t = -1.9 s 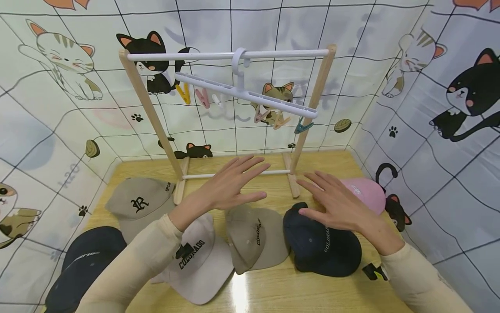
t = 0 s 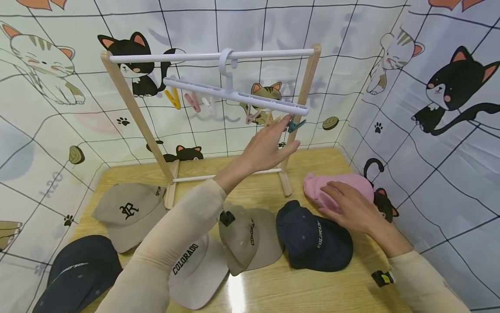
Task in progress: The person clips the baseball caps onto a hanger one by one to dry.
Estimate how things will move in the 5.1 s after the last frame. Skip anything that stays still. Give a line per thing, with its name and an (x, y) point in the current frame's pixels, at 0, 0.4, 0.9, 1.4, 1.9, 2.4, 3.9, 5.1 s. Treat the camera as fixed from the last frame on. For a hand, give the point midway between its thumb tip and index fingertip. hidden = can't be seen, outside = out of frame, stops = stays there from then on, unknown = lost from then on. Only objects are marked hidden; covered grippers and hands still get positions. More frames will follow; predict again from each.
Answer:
pink baseball cap: (344, 190) (344, 190) (344, 190) (344, 190) (344, 190) (349, 189) (333, 194) (310, 184)
right hand: (326, 200) (320, 200) (318, 199) (317, 197) (318, 191) (328, 184) (339, 172) (322, 160)

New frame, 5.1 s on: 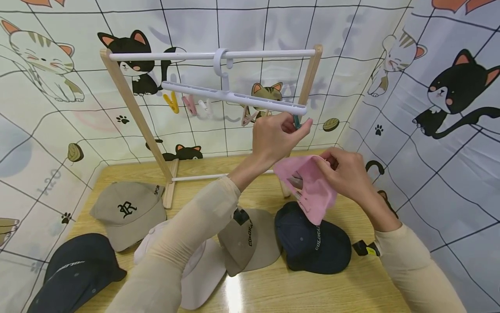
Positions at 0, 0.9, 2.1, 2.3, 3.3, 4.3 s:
pink baseball cap: (309, 186) (293, 174) (277, 175) (277, 175) (278, 179) (278, 180)
white clip hanger: (227, 96) (216, 97) (215, 98) (216, 98) (216, 97) (220, 92)
left hand: (306, 127) (290, 125) (290, 124) (291, 124) (290, 127) (284, 139)
right hand: (321, 162) (305, 146) (295, 134) (295, 132) (295, 129) (291, 138)

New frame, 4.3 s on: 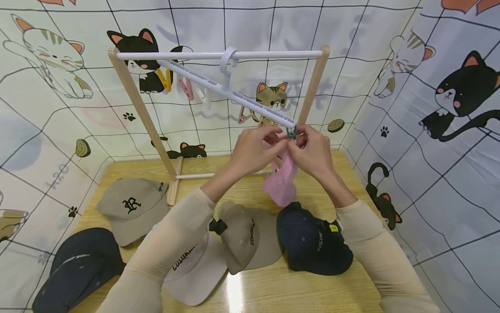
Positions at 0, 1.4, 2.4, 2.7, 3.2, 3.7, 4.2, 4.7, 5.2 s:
pink baseball cap: (281, 180) (269, 174) (260, 177) stops
left hand: (288, 138) (265, 193) (277, 224) (282, 229) (285, 231) (291, 235) (294, 230) (296, 228) (295, 223)
right hand: (295, 137) (284, 146) (284, 155) (279, 158) (273, 161) (268, 158) (269, 157) (268, 155) (265, 152)

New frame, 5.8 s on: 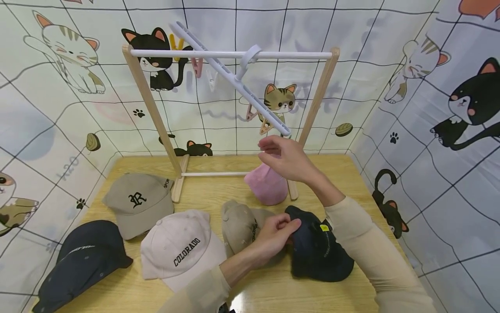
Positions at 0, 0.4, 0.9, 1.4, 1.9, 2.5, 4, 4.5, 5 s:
navy Colorado baseball cap: (316, 246) (302, 241) (286, 229) (273, 216) (259, 192) (238, 168) (223, 168) (224, 171) (227, 167)
white clip hanger: (236, 82) (236, 82) (236, 82) (234, 83) (235, 84) (236, 84) (235, 82) (233, 86) (227, 88)
left hand: (300, 228) (299, 222) (292, 213) (280, 198) (258, 171) (234, 141) (225, 142) (227, 144) (236, 145)
right hand: (263, 150) (265, 147) (269, 142) (270, 137) (269, 137) (266, 135) (266, 130) (262, 132) (256, 134)

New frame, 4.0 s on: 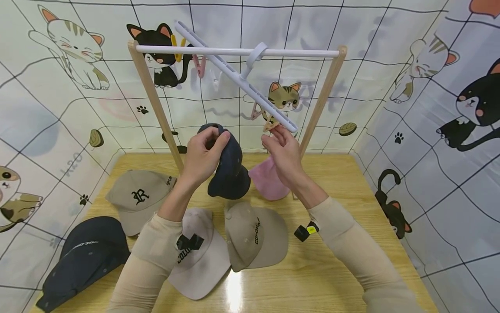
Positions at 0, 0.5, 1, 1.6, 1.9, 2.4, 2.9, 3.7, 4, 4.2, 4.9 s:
navy Colorado baseball cap: (228, 166) (228, 169) (231, 166) (236, 171) (235, 171) (234, 171) (235, 172) (236, 173) (237, 174) (239, 176) (246, 175)
white clip hanger: (241, 80) (239, 84) (233, 86) stops
left hand: (230, 140) (232, 142) (240, 143) (245, 146) (241, 146) (240, 145) (240, 146) (243, 150) (245, 151) (247, 153) (255, 153)
right hand: (270, 129) (266, 130) (261, 133) (260, 131) (259, 130) (258, 129) (260, 130) (264, 133) stops

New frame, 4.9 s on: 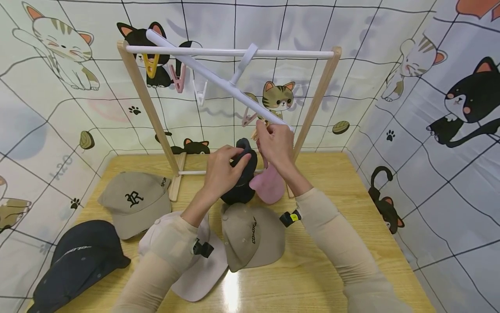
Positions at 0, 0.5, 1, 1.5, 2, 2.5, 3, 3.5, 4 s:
white clip hanger: (230, 87) (229, 89) (227, 92) (227, 93) (224, 95) (222, 94) (222, 93) (220, 92) (219, 89)
left hand: (250, 153) (255, 154) (260, 153) (263, 148) (264, 148) (259, 146) (260, 142) stops

